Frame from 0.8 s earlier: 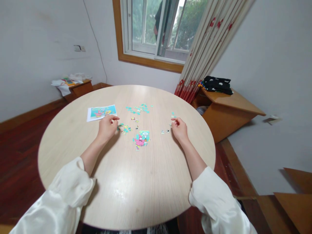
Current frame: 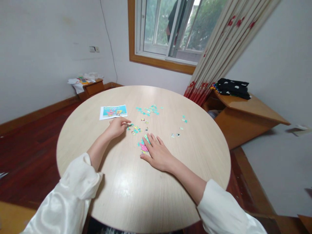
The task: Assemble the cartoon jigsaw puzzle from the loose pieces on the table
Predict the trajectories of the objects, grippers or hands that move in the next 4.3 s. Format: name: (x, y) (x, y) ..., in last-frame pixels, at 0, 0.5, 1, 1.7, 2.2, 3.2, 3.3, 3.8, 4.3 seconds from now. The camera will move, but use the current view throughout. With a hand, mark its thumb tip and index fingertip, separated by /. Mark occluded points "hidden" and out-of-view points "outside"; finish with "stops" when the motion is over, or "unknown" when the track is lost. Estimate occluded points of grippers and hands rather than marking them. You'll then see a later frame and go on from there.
yellow cartoon face puzzle piece: hidden (134, 133) (135, 133) (152, 136) (156, 144) stops
left hand: (126, 125)/(131, 124) (133, 133)/(134, 133) (133, 133)/(133, 134) (154, 139)/(147, 138) (148, 144)/(145, 144) (149, 144)/(146, 145) (148, 141)/(145, 143) (128, 124)/(131, 122) (134, 128)/(136, 127)
right hand: (140, 155)/(143, 138) (155, 133)/(153, 126) (156, 133)/(153, 127) (151, 134)/(152, 134) (155, 142)/(155, 142) (156, 141)/(154, 141) (156, 141)/(156, 139) (159, 138)/(160, 137) (158, 139)/(158, 138)

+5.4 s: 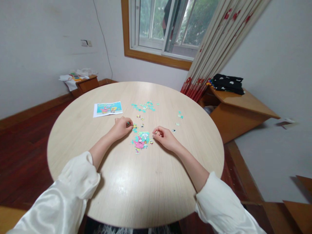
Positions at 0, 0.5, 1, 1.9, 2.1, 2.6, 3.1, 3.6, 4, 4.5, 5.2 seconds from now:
yellow and turquoise puzzle piece: hidden (136, 127) (135, 121) (153, 138) (153, 138) (154, 141) stops
left hand: (132, 127)/(132, 127) (137, 129)/(136, 127) (135, 122)/(136, 124) (150, 138)/(152, 139) (149, 138)/(150, 139) (149, 142)/(149, 144) (149, 141)/(149, 144) (122, 114)/(121, 119) (128, 125)/(128, 124) (127, 124)/(129, 123) (135, 120)/(136, 121)
right hand: (153, 135)/(153, 135) (152, 135)/(153, 135) (153, 133)/(153, 133) (153, 136)/(152, 132) (152, 137)/(151, 135) (152, 141)/(154, 142) (152, 141)/(153, 139) (153, 137)/(158, 134) stops

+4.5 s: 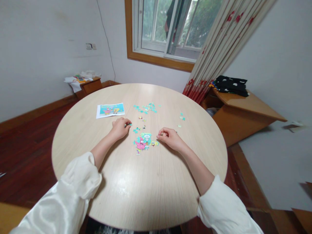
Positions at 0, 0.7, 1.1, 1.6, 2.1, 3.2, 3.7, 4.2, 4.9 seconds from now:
yellow puzzle piece with cartoon eyes: (140, 118) (139, 121) (138, 122) (138, 123) (138, 121) (155, 141) (153, 143) stops
left hand: (129, 125)/(131, 125) (137, 122)/(138, 122) (136, 122)/(138, 122) (137, 122)/(137, 123) (137, 123)/(139, 120) (150, 141)/(147, 140) stops
right hand: (155, 137)/(159, 137) (156, 136)/(158, 137) (156, 137)/(158, 137) (156, 137)/(158, 138) (156, 137)/(158, 138) (155, 140)/(157, 140) (152, 147)/(155, 147) stops

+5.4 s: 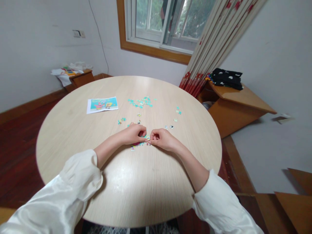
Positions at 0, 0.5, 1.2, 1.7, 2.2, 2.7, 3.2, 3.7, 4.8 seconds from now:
left hand: (148, 141)/(141, 139) (148, 137)/(141, 138) (131, 116)/(126, 121) (124, 119)/(125, 120) (119, 116)/(120, 115) (117, 115)/(115, 114) (122, 117)/(122, 118) (118, 116)/(122, 117) (118, 115)/(121, 114)
right hand: (148, 143)/(152, 143) (147, 140)/(153, 139) (145, 143)/(154, 141) (151, 127)/(158, 132) (151, 130)/(157, 134) (151, 131)/(157, 135) stops

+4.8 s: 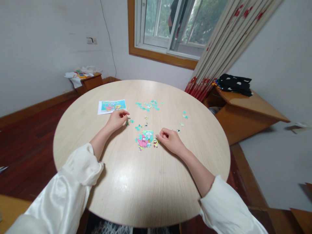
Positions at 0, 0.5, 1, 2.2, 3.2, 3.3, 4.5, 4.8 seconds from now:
pale yellow puzzle piece: (146, 118) (146, 118) (146, 118) hidden (151, 122) (152, 123) stops
left hand: (126, 117)/(129, 116) (126, 118)/(126, 119) (130, 124)/(127, 123) (130, 120)/(129, 123) (133, 120)/(132, 123) (134, 120)/(133, 123) (133, 121)/(136, 122) (140, 126)/(139, 125)
right hand: (157, 136)/(163, 139) (157, 136)/(163, 140) (164, 129)/(170, 134) unknown

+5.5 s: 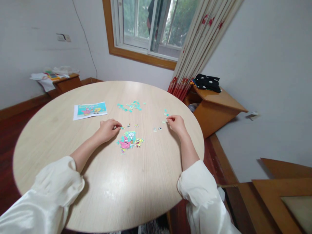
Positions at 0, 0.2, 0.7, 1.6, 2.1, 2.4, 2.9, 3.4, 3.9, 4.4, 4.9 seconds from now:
left hand: (120, 128)/(122, 128) (117, 128)/(122, 128) (119, 129)/(122, 129) (116, 128)/(122, 129) (115, 126)/(120, 128) (109, 121)/(114, 122) (113, 121)/(115, 123) (113, 122)/(115, 124) (124, 124)/(126, 122) (129, 127)/(130, 126) (130, 126)/(130, 127)
right hand: (168, 121)/(166, 121) (172, 119)/(168, 118) (163, 121)/(161, 120) (138, 129)/(137, 127) (139, 129)/(138, 129) (140, 129)/(139, 129) (141, 129)/(139, 128) (140, 129)/(139, 128) (139, 127)/(137, 126) (139, 127)/(137, 126) (137, 128)/(134, 126)

